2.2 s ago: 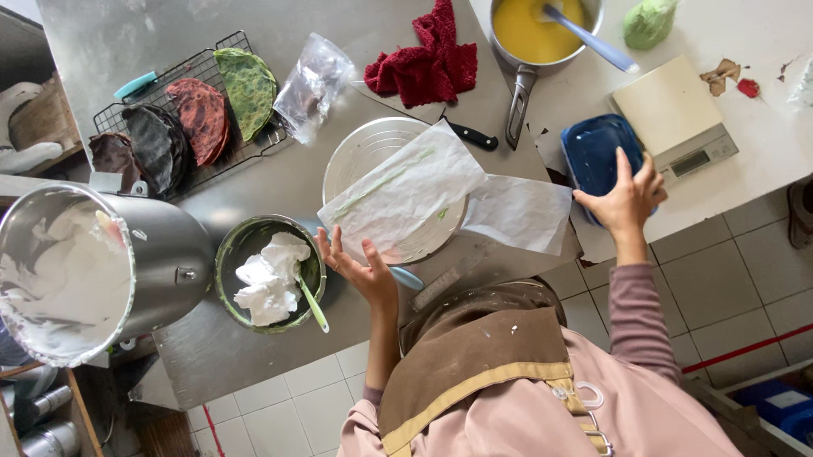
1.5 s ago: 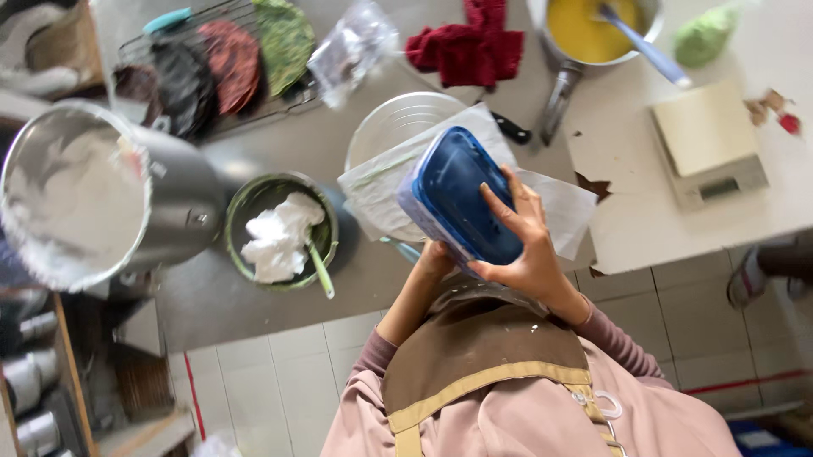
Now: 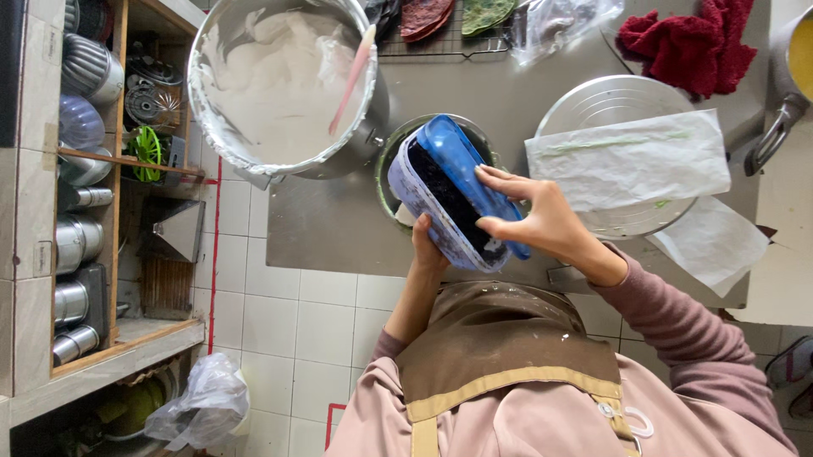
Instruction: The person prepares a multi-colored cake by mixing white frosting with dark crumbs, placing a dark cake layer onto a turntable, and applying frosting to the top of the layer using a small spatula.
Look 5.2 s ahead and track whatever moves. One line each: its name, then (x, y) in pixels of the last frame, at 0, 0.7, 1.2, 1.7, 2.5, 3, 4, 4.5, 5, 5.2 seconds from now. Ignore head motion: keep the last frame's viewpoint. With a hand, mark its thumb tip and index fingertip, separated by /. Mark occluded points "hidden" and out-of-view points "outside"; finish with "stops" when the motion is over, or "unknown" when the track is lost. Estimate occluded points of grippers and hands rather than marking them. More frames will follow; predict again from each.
translucent plastic tub of dark crumbs: (441, 203) (396, 242) (382, 253) (372, 231) (372, 222) (369, 221) (365, 219) (367, 215) stops
blue plastic lid: (473, 182) (642, 249) (605, 284) (614, 281) stops
left hand: (422, 214)/(449, 193) (349, 243)/(375, 220) (352, 282)/(378, 265) (384, 268)/(363, 246) (398, 249)/(371, 228) (401, 246)/(371, 224) (395, 246)/(365, 222) (396, 243)/(364, 218) (395, 236)/(358, 210) (396, 237)/(354, 210)
right hand: (490, 224)/(481, 171) (701, 258)/(695, 245) (645, 257)/(652, 255) (502, 246)/(503, 238) (491, 251)/(495, 246) (503, 252)/(508, 247) (643, 235)/(628, 228) unknown

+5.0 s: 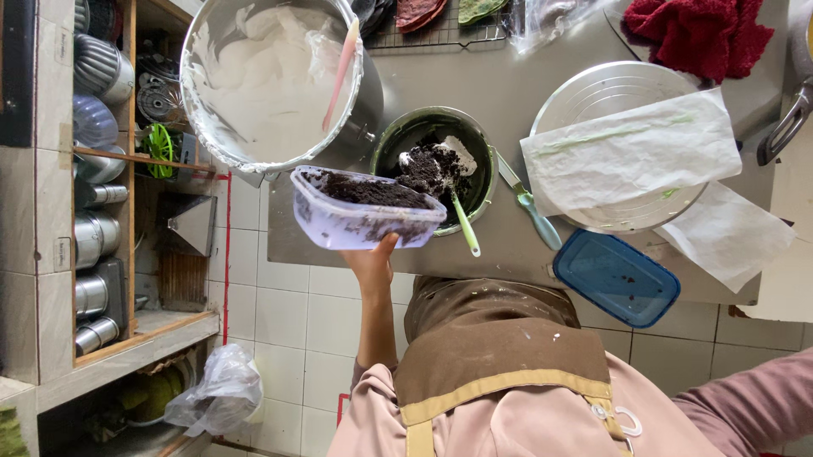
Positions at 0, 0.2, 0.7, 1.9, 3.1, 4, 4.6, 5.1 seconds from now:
translucent plastic tub of dark crumbs: (367, 208) (370, 208) (369, 210) (344, 245) (543, 220) (795, 226) stops
blue plastic lid: (616, 278) (616, 278) (610, 281) (613, 296) (593, 214) (796, 236) stops
small green-rimmed metal bowl: (434, 168) (434, 168) (434, 168) (434, 168) (434, 168) (434, 168) (428, 182) (419, 193)
light green spatula: (462, 220) (462, 220) (462, 220) (462, 220) (462, 220) (462, 220) (461, 209) (434, 214)
left hand: (395, 233)/(359, 207) (396, 234)/(355, 207) (397, 239)/(348, 216) (316, 275)/(354, 221) (546, 237)/(601, 210) (379, 235)/(374, 222) (367, 198)/(379, 187) (360, 203)/(373, 194)

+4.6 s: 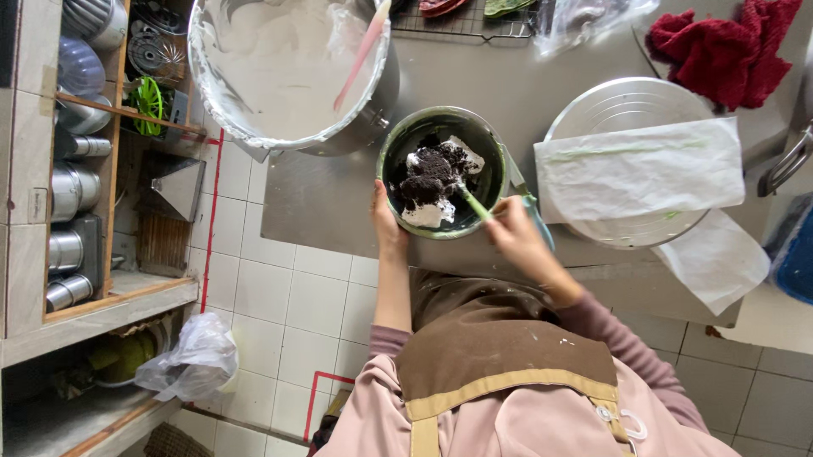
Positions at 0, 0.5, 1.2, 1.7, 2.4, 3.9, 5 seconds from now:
small green-rimmed metal bowl: (442, 171) (436, 181) (441, 183) (448, 184) (448, 189) (444, 189) (458, 186)
light green spatula: (474, 203) (448, 205) (453, 198) (473, 185) (476, 200) (470, 225) (488, 154)
left hand: (376, 181)/(389, 170) (368, 185)/(382, 177) (373, 184)/(384, 176) (382, 184)/(389, 179) (382, 183)/(389, 180) (380, 191)/(389, 181) (405, 163)/(418, 172)
right hand: (486, 221)/(496, 213) (522, 246)/(503, 218) (508, 227)/(483, 207) (518, 209)/(498, 198) (523, 218)/(500, 208) (496, 229)/(493, 225) (516, 171)/(507, 161)

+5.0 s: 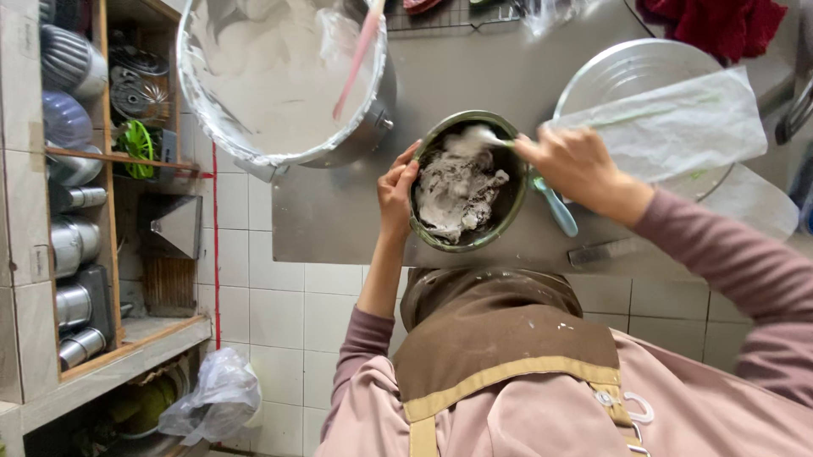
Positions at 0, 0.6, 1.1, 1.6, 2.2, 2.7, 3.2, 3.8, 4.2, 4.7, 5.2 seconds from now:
small green-rimmed metal bowl: (467, 180) (475, 176) (463, 180) (461, 181) (448, 186) (448, 184) (453, 186) (459, 188) (454, 188) (456, 189) (470, 180)
light green spatula: (499, 142) (492, 199) (515, 166) (490, 207) (479, 220) (485, 244) (474, 227) (513, 185) (491, 210) (469, 244) (493, 179)
left hand: (412, 164)/(426, 171) (415, 182)/(426, 173) (401, 182)/(416, 190) (398, 183)/(410, 177) (388, 176)/(398, 170) (385, 189)/(399, 186) (389, 190)/(404, 188) (399, 187)/(413, 181) (393, 188)/(407, 186) (394, 194)/(408, 204) (409, 180)/(419, 193)
right hand: (527, 156)/(517, 147) (512, 207)/(512, 211) (534, 192)/(534, 191) (520, 210)/(511, 208) (532, 215)/(512, 207) (512, 247)/(503, 240) (505, 230)/(502, 225) (528, 206)/(524, 206) (518, 223)/(513, 217) (505, 242)/(502, 238) (508, 204)/(510, 206)

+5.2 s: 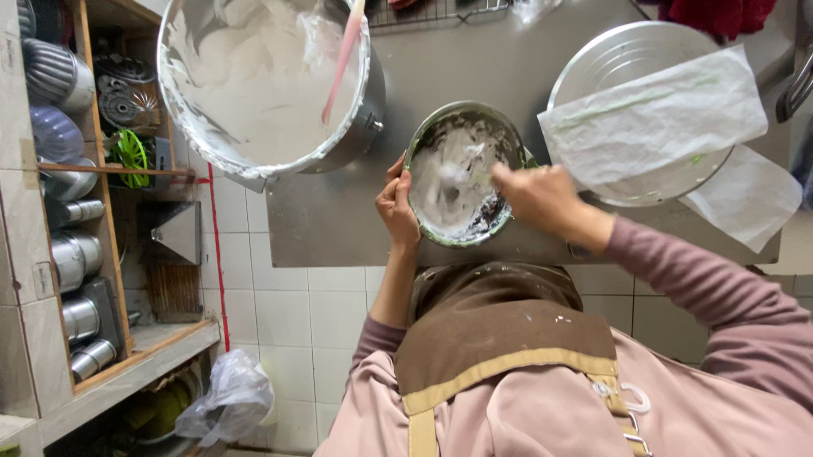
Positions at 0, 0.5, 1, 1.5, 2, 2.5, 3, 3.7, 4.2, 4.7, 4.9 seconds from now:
small green-rimmed metal bowl: (464, 174) (461, 173) (454, 180) (444, 176) (449, 171) (454, 173) (451, 165) (453, 170) (464, 177) (466, 175) (450, 169)
light green spatula: (486, 171) (485, 181) (474, 219) (486, 228) (489, 206) (491, 194) (482, 206) (496, 158) (466, 210) (483, 172) (508, 157)
left hand: (402, 178)/(413, 190) (399, 173)/(415, 174) (393, 171)/(409, 175) (386, 174)/(399, 170) (391, 177)/(405, 171) (396, 173)/(411, 183) (397, 174)/(412, 170) (395, 178)/(411, 177) (408, 174)/(419, 176) (412, 165)/(422, 172) (399, 163)/(410, 164)
right hand: (503, 195)/(505, 197) (511, 190)/(505, 188) (512, 205)/(498, 205) (515, 230)/(509, 223) (516, 203)/(517, 205) (514, 209)/(503, 202) (504, 213)/(501, 215) (519, 183)/(512, 183) (506, 204)/(492, 197) (519, 174)/(504, 172) (539, 173)/(531, 167)

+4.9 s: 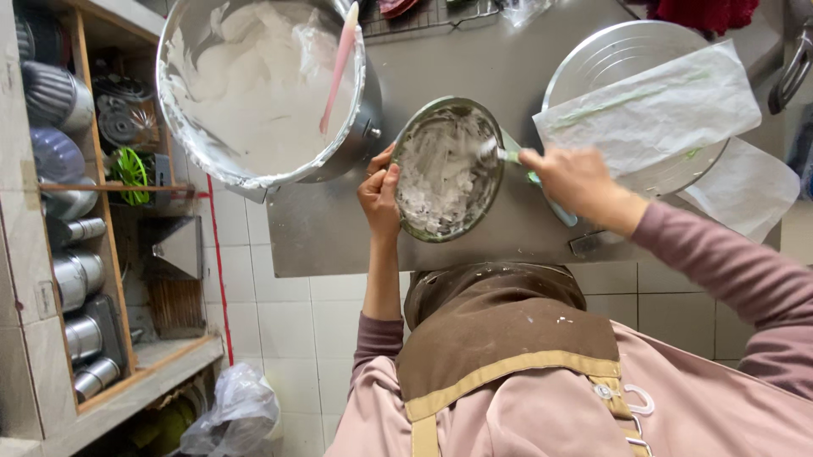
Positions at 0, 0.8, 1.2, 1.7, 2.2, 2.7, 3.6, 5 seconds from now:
small green-rimmed metal bowl: (447, 169) (457, 170) (456, 168) (469, 173) (457, 181) (464, 168) stops
light green spatula: (504, 155) (488, 166) (492, 162) (473, 200) (509, 193) (496, 173) (511, 172) (475, 168)
left hand: (397, 166)/(408, 166) (401, 184)/(412, 175) (399, 177)/(414, 176) (412, 166)/(425, 175) (406, 171)/(417, 170) (407, 168)/(425, 174) (407, 169)/(423, 175) (410, 185)/(424, 179)
right hand: (536, 169)/(528, 164) (512, 187)/(513, 190) (517, 193)/(512, 188) (511, 195)/(511, 197) (546, 197)/(532, 188) (515, 176)/(517, 180) (537, 181)/(537, 179) (491, 174)/(492, 180)

